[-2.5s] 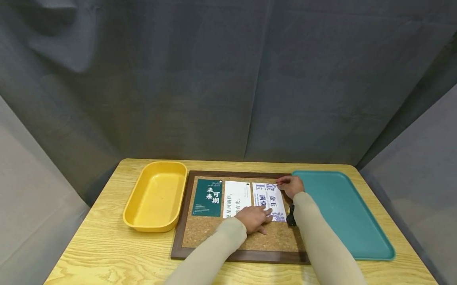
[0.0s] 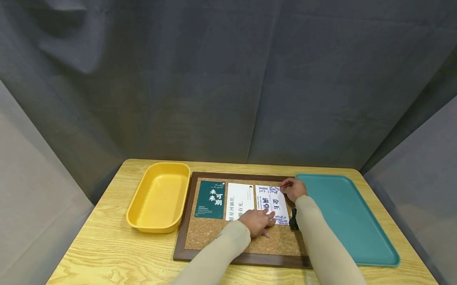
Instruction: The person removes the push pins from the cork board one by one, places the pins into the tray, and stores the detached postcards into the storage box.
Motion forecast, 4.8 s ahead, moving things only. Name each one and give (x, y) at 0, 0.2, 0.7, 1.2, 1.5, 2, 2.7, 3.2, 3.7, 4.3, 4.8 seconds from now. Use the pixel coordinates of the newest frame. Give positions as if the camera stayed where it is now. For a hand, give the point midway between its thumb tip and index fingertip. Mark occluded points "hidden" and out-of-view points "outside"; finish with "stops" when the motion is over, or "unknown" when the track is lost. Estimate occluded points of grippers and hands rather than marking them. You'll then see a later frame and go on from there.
right hand: (286, 187) (286, 187) (286, 187) (287, 187) (287, 186) (286, 187) (286, 187) (287, 187) (288, 187) (289, 186) (297, 187)

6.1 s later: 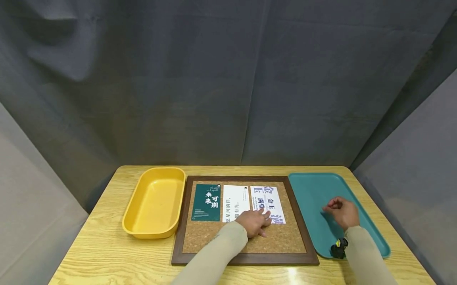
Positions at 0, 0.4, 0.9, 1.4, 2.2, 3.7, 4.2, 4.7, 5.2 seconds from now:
right hand: (329, 206) (328, 209) (328, 209) (327, 208) (316, 204) (287, 187) (287, 187) (285, 188) (282, 193)

